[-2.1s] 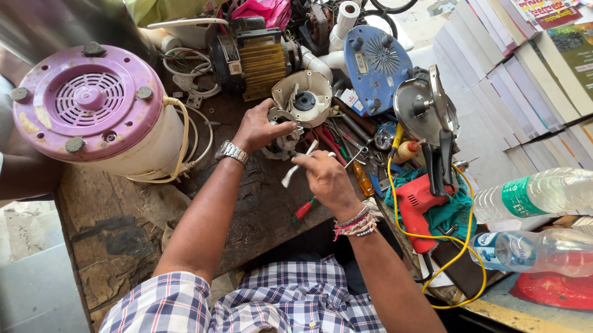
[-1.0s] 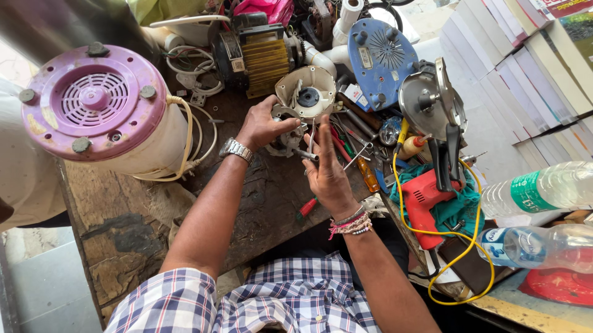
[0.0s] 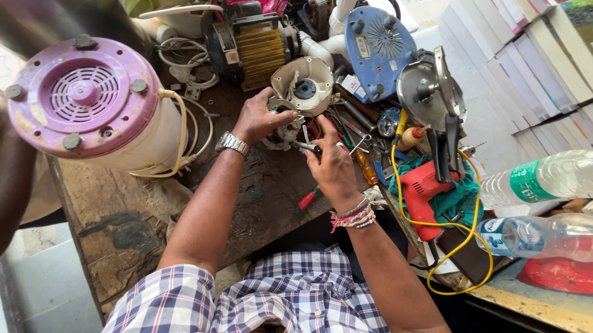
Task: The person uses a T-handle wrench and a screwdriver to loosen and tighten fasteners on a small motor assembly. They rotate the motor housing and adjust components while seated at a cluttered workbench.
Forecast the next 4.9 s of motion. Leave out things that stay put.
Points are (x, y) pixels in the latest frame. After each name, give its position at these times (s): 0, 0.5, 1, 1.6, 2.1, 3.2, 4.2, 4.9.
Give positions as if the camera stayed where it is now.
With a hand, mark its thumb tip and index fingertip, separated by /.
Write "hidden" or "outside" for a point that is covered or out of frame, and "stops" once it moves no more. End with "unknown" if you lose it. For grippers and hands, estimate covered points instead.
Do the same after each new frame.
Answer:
metal T-handle wrench: (308, 146) (302, 146) (291, 145) (312, 156) (313, 153) (309, 154) (304, 150) (308, 147)
right hand: (306, 152)/(317, 120) (300, 153)/(303, 142) (308, 156)/(300, 143) (311, 163)/(314, 140) (304, 164)/(321, 125) (309, 155)/(311, 144) (311, 150)/(312, 127) (298, 164)/(300, 144)

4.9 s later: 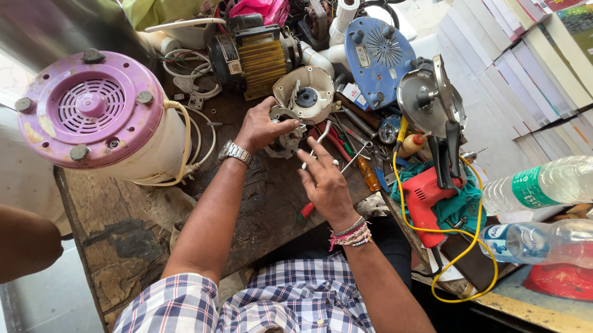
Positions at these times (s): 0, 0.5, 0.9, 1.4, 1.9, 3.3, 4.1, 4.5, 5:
metal T-handle wrench: (310, 154) (306, 168) (310, 160) (313, 149) (307, 160) stops
right hand: (301, 172)/(302, 152) (311, 167)/(300, 164) (305, 165)/(316, 151) (302, 170)/(293, 151) (310, 166)/(303, 145) (308, 152)/(317, 150) (312, 156)/(319, 155) (314, 154)/(322, 157) (307, 164)/(312, 159)

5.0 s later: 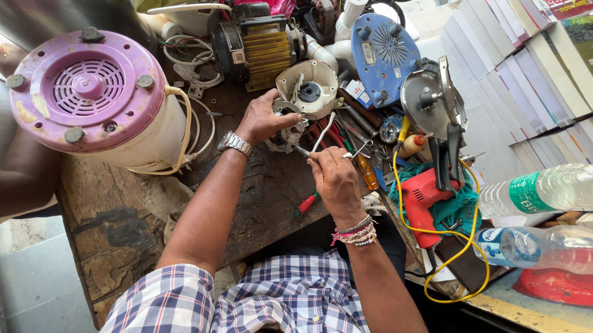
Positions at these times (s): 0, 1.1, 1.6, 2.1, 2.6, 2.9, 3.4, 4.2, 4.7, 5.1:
right hand: (308, 159)/(313, 154) (315, 156)/(322, 155) (315, 158)/(328, 150) (313, 154)/(321, 154) (315, 160)/(322, 153) (320, 150)/(327, 150) (314, 152)/(324, 150) (321, 156)/(321, 154) (316, 170)/(320, 158) (315, 162)/(318, 156)

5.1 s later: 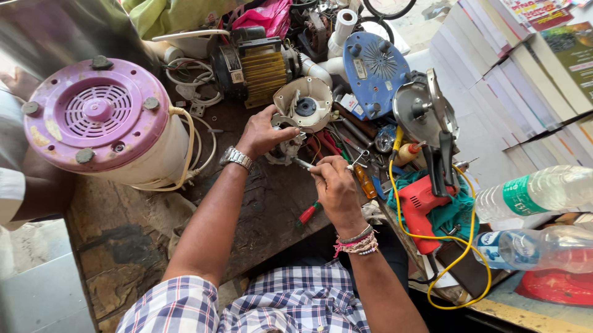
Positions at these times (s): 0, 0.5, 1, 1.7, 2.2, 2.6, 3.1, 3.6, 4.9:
metal T-handle wrench: (307, 166) (311, 168) (311, 166) (311, 164) (312, 167) (314, 167) (315, 167) (312, 167) (294, 211)
right hand: (313, 173)/(316, 167) (315, 173)/(318, 166) (314, 170)/(322, 162) (316, 170)/(320, 165) (315, 172)/(321, 164) (316, 174)/(322, 164) (317, 172)/(323, 167) (319, 173)/(321, 170) (289, 163)/(295, 153)

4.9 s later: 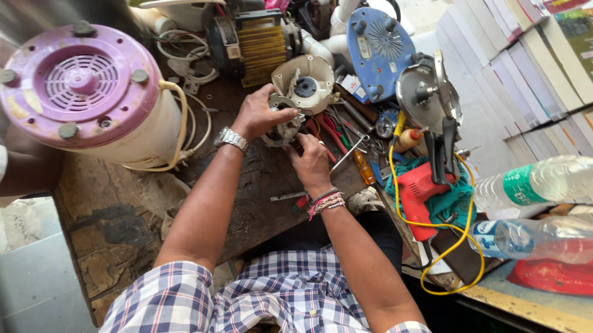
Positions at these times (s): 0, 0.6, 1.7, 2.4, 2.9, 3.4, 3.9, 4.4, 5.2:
metal T-handle wrench: (291, 195) (291, 195) (293, 194) (255, 213) stops
small metal motor assembly: (282, 126) (281, 127) (277, 128) (288, 131) (293, 139) (287, 136) (274, 127) stops
long screwdriver with red and green handle: (303, 202) (303, 202) (303, 202) (303, 202) (345, 174) stops
orange-handled screwdriver: (362, 165) (362, 165) (362, 165) (362, 165) (362, 165) (362, 165) (359, 159) (378, 184) (354, 153)
left hand: (296, 113)/(284, 90) (296, 115)/(286, 91) (290, 119)/(279, 98) (300, 132)/(285, 108) (306, 148)/(291, 119) (291, 115)/(287, 112) (273, 101)/(274, 105) (271, 100)/(275, 103) (274, 100)/(279, 104)
right hand: (287, 146)/(293, 136) (296, 144)/(301, 140) (290, 200)/(297, 181) (262, 214)/(263, 201) (315, 204)/(312, 193) (354, 185)/(358, 168) (355, 175)/(354, 162) (381, 196)/(384, 191) (317, 165)/(322, 148)

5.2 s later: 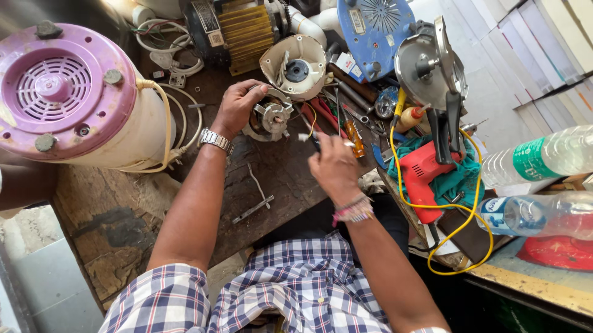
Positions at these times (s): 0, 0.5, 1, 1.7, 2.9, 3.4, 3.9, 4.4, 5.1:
screwdriver with black taped handle: (314, 138) (338, 132) (335, 132) (328, 132) (311, 125) (310, 125) (316, 124) (313, 124) (302, 121)
right hand: (316, 152)/(320, 133) (358, 148)/(367, 136) (356, 144)/(366, 133) (345, 143)/(358, 129) (376, 124)/(354, 132) (370, 116)/(350, 124) (371, 124)/(355, 123) (372, 124)/(356, 125) (364, 129)/(350, 132)

